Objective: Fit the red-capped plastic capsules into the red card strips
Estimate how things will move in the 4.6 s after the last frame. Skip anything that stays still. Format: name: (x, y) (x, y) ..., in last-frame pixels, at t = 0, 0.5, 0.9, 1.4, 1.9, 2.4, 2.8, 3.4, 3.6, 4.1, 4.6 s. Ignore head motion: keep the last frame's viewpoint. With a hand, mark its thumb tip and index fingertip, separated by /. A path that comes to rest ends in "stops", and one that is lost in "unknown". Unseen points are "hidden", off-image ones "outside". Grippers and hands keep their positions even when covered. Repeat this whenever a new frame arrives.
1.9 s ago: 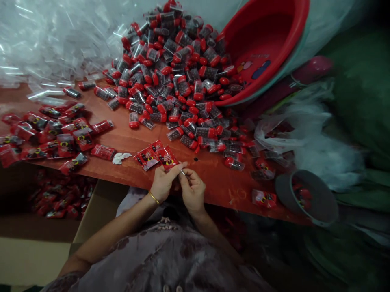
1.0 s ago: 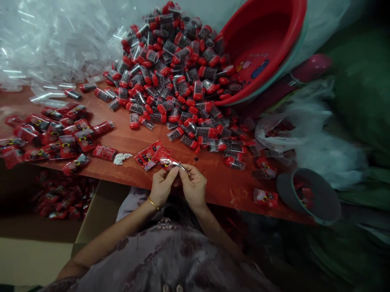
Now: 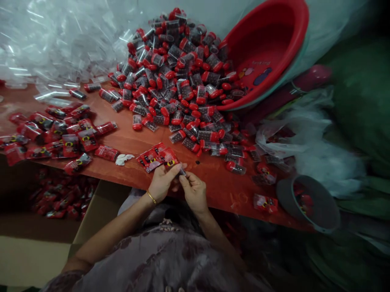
red printed sleeve: (170, 159) (163, 165) hidden hidden hidden hidden hidden hidden hidden hidden hidden
red-capped plastic capsule: (179, 169) (169, 170) hidden hidden hidden hidden hidden hidden hidden hidden hidden
red-capped plastic capsule: (236, 168) (236, 168) (226, 168) (192, 158) (194, 162) (194, 162) (193, 161) (192, 182) (187, 182) (184, 173) (178, 173)
red printed sleeve: hidden hidden hidden (166, 157) (171, 153) (168, 165) (168, 164) (172, 167) (173, 168) (171, 162) (172, 158)
left hand: (182, 165)/(185, 168) (175, 169)/(179, 171) (74, 134)/(97, 134) (164, 154)/(165, 151) (171, 157)/(173, 152) (172, 166)/(167, 167) (170, 159)/(166, 163) (173, 161)/(170, 165) (176, 164)/(172, 166) (181, 167)/(178, 166) (187, 165)/(186, 167)
right hand: (180, 176)/(177, 179) (173, 172)/(176, 180) (219, 168)/(224, 161) (188, 162)/(193, 153) (180, 164)/(179, 158) (173, 168)/(169, 175) (195, 167)/(197, 155) (202, 183)/(195, 183) (198, 182)/(192, 183) (192, 175)/(185, 175) (184, 174)/(175, 181)

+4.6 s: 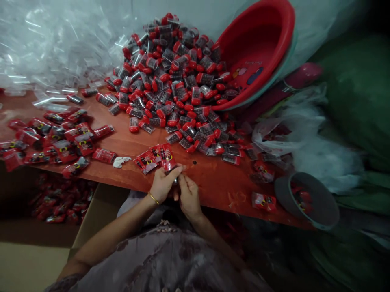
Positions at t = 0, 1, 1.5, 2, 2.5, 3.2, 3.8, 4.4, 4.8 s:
red-capped plastic capsule: (174, 173) (177, 170) (178, 170) (184, 167) (185, 168) (178, 169) (170, 171) (153, 168) hidden
red printed sleeve: (168, 159) (170, 158) (171, 158) (180, 156) (183, 161) (171, 162) (162, 162) (148, 164) hidden
left hand: (182, 165)/(182, 167) (180, 168)/(185, 171) (178, 165)/(182, 172) (182, 164)/(180, 168) (194, 171)/(188, 173) (184, 164)/(182, 172) (174, 165)/(181, 168) (157, 166)/(160, 170) (43, 131)/(66, 131)
right hand: (180, 174)/(172, 181) (182, 176)/(175, 177) (183, 175)/(177, 175) (187, 176)/(183, 174) (190, 176)/(184, 174) (183, 176)/(178, 175) (173, 179)/(170, 176) (162, 175)/(167, 182) (171, 175)/(170, 183)

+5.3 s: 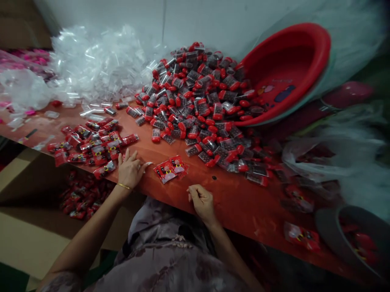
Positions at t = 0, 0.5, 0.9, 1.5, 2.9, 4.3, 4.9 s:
red printed sleeve: hidden hidden hidden hidden (184, 169) (223, 203) (210, 200)
red-capped plastic capsule: hidden hidden hidden hidden hidden (238, 188) (274, 197)
left hand: (146, 165)/(144, 166) (165, 136)/(160, 130) (197, 149)/(191, 137) (143, 167)/(142, 167) (182, 169)/(179, 162) (228, 211)/(228, 210) (213, 208)/(209, 208)
right hand: (190, 187)/(187, 195) (191, 186)/(188, 195) (192, 185)/(189, 192) (192, 185)/(190, 192) (191, 168)/(187, 173) (227, 189)/(231, 182) (261, 191)/(271, 193)

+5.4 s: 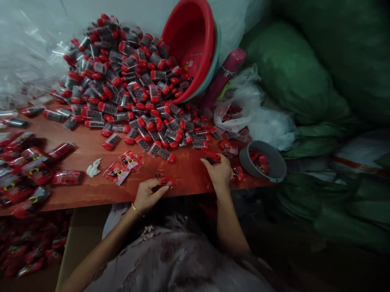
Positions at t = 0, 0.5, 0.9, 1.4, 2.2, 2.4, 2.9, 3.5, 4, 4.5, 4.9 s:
red printed sleeve: (166, 183) (166, 184) (166, 183) (166, 182) (168, 182) (166, 182) (163, 178) (158, 176) (153, 175) (149, 173) (153, 172)
red-capped plastic capsule: (212, 157) (209, 155) (209, 155) (211, 156) (213, 156) (214, 156) (213, 149) (211, 151) hidden hidden hidden
red-capped plastic capsule: (162, 153) (162, 153) (162, 153) (162, 153) (162, 153) (162, 153) (162, 153) (160, 154) (172, 163) (171, 161) (170, 184)
left hand: (168, 187)/(168, 186) (168, 187)/(169, 186) (167, 186)/(168, 187) (166, 187)/(168, 186) (167, 187)/(169, 185) (167, 186)/(169, 185) (163, 184)/(166, 183) (159, 182)/(161, 181) (151, 175)/(152, 179) (146, 167)/(147, 171) (147, 168)/(150, 173)
right hand: (202, 158)/(215, 153) (173, 151)/(169, 146) (172, 153)/(172, 152) (215, 153)/(213, 152) (214, 155)/(215, 154) (207, 159)/(213, 151) (209, 150)/(219, 146) (170, 159)/(156, 157) (182, 164)/(170, 157) (175, 165)/(172, 156) (171, 188)/(167, 186)

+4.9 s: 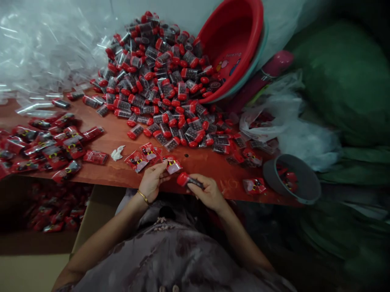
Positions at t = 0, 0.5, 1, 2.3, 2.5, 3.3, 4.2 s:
red printed sleeve: (172, 165) (174, 170) (169, 159) (159, 160) (157, 162) hidden hidden
red-capped plastic capsule: (189, 180) (186, 179) (181, 170) (169, 167) (162, 168) hidden hidden
left hand: (169, 160)/(169, 166) (172, 165)/(172, 172) (175, 166)/(176, 169) (170, 163)/(170, 168) (166, 169)/(168, 176) (140, 162)/(138, 155) (156, 151)/(156, 147)
right hand: (188, 184)/(184, 182) (183, 182)/(180, 180) (180, 174)/(180, 173) (168, 172)/(174, 175) (158, 177)/(171, 176) (176, 166)/(178, 159) (175, 162)/(175, 156)

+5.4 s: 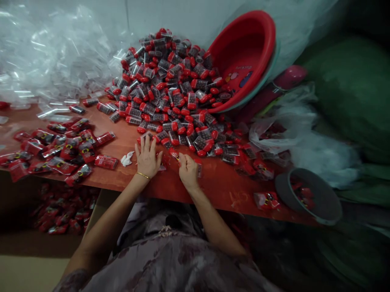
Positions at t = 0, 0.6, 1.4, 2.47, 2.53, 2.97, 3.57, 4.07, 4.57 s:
red-capped plastic capsule: (198, 168) (198, 168) (194, 186) (185, 177) (185, 177) (186, 175) (184, 176) (189, 173) (183, 176)
red printed sleeve: hidden (171, 164) (178, 172) (176, 164) (176, 164) (177, 165) (176, 169) (181, 164) (175, 170)
red printed sleeve: (175, 155) (179, 157) (185, 159) stops
left hand: (161, 152)/(154, 139) (174, 162)/(170, 163) (182, 168)/(177, 172) (185, 174)/(182, 176) (186, 174)/(183, 176) (186, 172)/(185, 178) (193, 174)/(192, 175) (189, 171)/(187, 177) (185, 173)/(183, 179)
right hand: (181, 154)/(178, 164) (183, 163)/(179, 165) (201, 190)/(194, 189) (189, 179)/(184, 179) (188, 180)/(184, 179) (189, 178)/(185, 179) (188, 179)/(181, 179) (189, 177)/(184, 177) (182, 181)/(182, 184)

